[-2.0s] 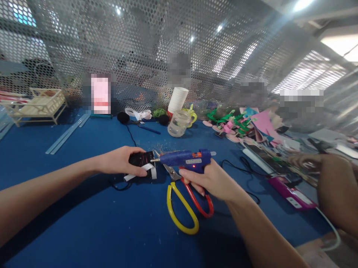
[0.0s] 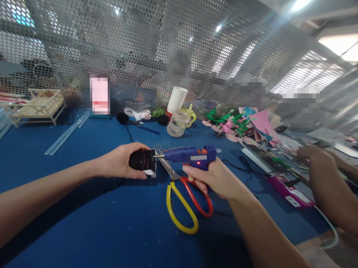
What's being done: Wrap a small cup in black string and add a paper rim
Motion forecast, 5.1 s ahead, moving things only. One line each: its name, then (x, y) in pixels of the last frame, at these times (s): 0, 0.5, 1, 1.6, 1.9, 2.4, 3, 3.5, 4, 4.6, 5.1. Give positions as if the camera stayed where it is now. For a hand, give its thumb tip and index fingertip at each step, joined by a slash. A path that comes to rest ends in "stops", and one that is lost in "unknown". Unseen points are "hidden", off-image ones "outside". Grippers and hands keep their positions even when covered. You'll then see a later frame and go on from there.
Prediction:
small cup wrapped in black string: (142, 161) (143, 162) (143, 162) (142, 158) (141, 156) (140, 145) (139, 152) (140, 155) (147, 163) (152, 166) (145, 171)
blue hot glue gun: (191, 156) (192, 156) (190, 155) (191, 158) (192, 158) (197, 147) (190, 147) (195, 155) stops
white paper strip: (150, 173) (150, 175) (150, 176) (148, 167) (146, 164) (144, 151) (145, 157) (148, 158) (149, 165) (147, 158) (150, 161)
left hand: (148, 176)/(151, 152) (147, 179)/(153, 153) (148, 178)/(153, 154) (149, 174)/(151, 154) (148, 170)/(150, 154) (146, 156)/(145, 142) (149, 161)/(141, 144) (151, 163)/(144, 146) (157, 180)/(150, 145) (149, 161)/(149, 156) (146, 152)/(140, 153)
right hand: (182, 166)/(193, 181) (182, 165)/(192, 181) (180, 164)/(190, 180) (181, 168)/(192, 181) (181, 169)/(191, 181) (187, 159)/(184, 166) (187, 149)/(193, 157) (158, 165)/(153, 153) (162, 161)/(161, 162) (163, 163)/(166, 167) (160, 172)/(162, 177)

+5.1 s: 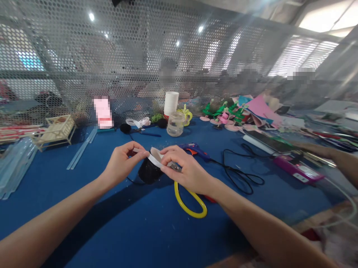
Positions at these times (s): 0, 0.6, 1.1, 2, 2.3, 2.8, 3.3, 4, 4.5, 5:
small cup wrapped in black string: (150, 167) (149, 174) (148, 177) (149, 172) (150, 174) (152, 172) (154, 171) (152, 171) (151, 167) (153, 167)
white paper strip: (153, 159) (152, 163) (152, 167) (156, 160) (156, 160) (158, 159) (157, 155) (156, 153) (153, 153) (157, 158)
left hand: (149, 152)/(144, 154) (149, 155)/(145, 156) (150, 155)/(147, 158) (153, 152)/(159, 161) (156, 157)/(158, 158) (159, 162)/(157, 154) (161, 166)/(160, 160) (153, 155)/(164, 169) (162, 169)/(158, 160) (161, 180)/(150, 148)
right hand: (163, 167)/(165, 170) (162, 172)/(164, 177) (162, 176)/(163, 180) (159, 169)/(162, 172) (157, 169)/(161, 174) (159, 164)/(164, 172) (161, 161)/(168, 169) (164, 154)/(167, 166) (162, 159)/(164, 165) (160, 165)/(164, 170)

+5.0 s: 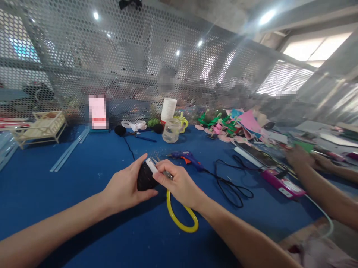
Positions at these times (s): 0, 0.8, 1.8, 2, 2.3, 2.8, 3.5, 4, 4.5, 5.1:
small cup wrapped in black string: (147, 175) (137, 178) (138, 163) (137, 159) (133, 158) (130, 155) (129, 156) (134, 163) stops
scissors with red and yellow handles: (176, 199) (176, 199) (176, 188) (176, 188) (179, 186) (187, 164) (179, 172) (173, 177) stops
white paper strip: (152, 166) (146, 168) (149, 164) (149, 161) (144, 160) (141, 158) (138, 159) (140, 173) stops
left hand: (155, 190)/(145, 154) (145, 165)/(151, 162) (143, 172)/(138, 153) (142, 163)/(133, 152) (137, 151)/(132, 149) (133, 146)/(130, 149) (130, 144)/(134, 151) (136, 155)/(139, 149) (138, 157)/(139, 150) (139, 158)/(140, 150)
right hand: (154, 173)/(158, 179) (149, 182)/(154, 186) (175, 192)/(177, 182) (179, 199)/(175, 184) (184, 195)/(179, 184) (181, 175)/(170, 161) (167, 185)/(173, 165) (164, 195)/(165, 173) (164, 196)/(165, 174) (164, 196)/(167, 178)

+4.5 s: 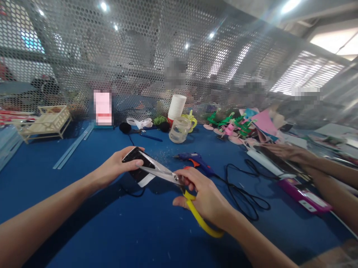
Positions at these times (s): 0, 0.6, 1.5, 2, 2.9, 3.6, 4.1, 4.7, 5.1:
small cup wrapped in black string: (139, 167) (140, 167) (136, 149) (154, 168) (147, 172) (141, 171) stops
blue hot glue gun: (195, 159) (195, 159) (195, 159) (195, 159) (193, 155) (186, 159) (183, 162) stops
scissors with red and yellow handles: (182, 183) (181, 184) (163, 207) stops
white paper strip: (147, 179) (147, 180) (148, 149) (170, 164) (157, 169) (152, 171) stops
left hand: (144, 159)/(145, 151) (144, 160)/(145, 150) (139, 153)/(133, 139) (157, 179)/(152, 151) (156, 182)/(155, 159) (148, 172)/(148, 160) (148, 173)/(148, 160) (148, 175)/(149, 162) (149, 175)/(149, 163)
right hand: (170, 203)/(172, 178) (170, 203)/(174, 183) (174, 216)/(161, 197) (166, 171)/(174, 180) (200, 165)/(198, 161) (181, 172)/(179, 178) (177, 173)/(177, 180) (178, 175)/(182, 186) (177, 175)/(183, 187)

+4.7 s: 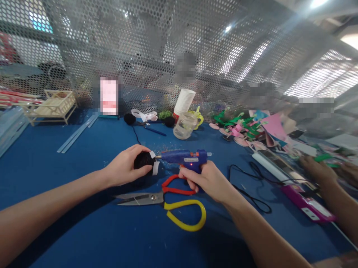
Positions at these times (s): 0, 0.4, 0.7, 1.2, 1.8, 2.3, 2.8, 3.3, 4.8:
left hand: (150, 166)/(151, 153) (150, 166)/(151, 154) (151, 166)/(152, 154) (151, 166)/(152, 154) (150, 166)/(152, 154) (151, 169)/(153, 156) (151, 168)/(152, 155) (150, 168)/(152, 155) (150, 173)/(152, 154)
right hand: (180, 168)/(184, 180) (180, 169)/(184, 180) (180, 170)/(187, 183) (181, 169)/(193, 187) (185, 167)/(183, 178) (177, 166)/(177, 177) (178, 169)/(179, 181) (179, 168)/(180, 181) (182, 167)/(184, 180)

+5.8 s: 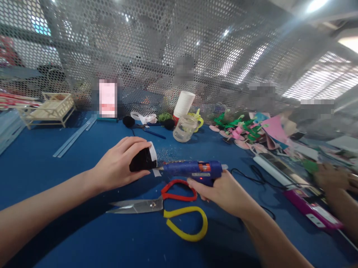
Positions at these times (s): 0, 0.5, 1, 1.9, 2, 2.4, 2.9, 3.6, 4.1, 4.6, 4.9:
small cup wrapped in black string: (143, 159) (143, 159) (142, 159) (142, 160) (143, 162) (144, 165) (145, 167) (148, 173) (148, 162) (151, 164) (150, 166)
blue hot glue gun: (196, 170) (202, 168) (202, 169) (209, 162) (207, 162) (194, 165) (194, 164) (202, 155) (197, 150) (195, 154) (190, 154)
white paper strip: (153, 155) (153, 154) (153, 154) (155, 160) (156, 163) (157, 166) (158, 168) (161, 174) (156, 162) stops
left hand: (147, 169)/(151, 145) (149, 171)/(151, 147) (150, 171)/(151, 147) (152, 173)/(150, 148) (152, 174)/(150, 151) (152, 177)/(152, 153) (154, 181)/(155, 155) (155, 186)/(157, 160) (157, 173)/(152, 149) (157, 176)/(154, 150) (161, 180)/(149, 144)
right hand: (187, 180)/(199, 191) (190, 178)/(205, 191) (191, 177)/(205, 191) (196, 173)/(195, 181) (194, 173)/(190, 178) (186, 178)/(186, 184) (186, 176)/(189, 189) (190, 164)/(186, 173) (192, 155)/(191, 159) (191, 158)/(198, 166) (186, 162)/(184, 166)

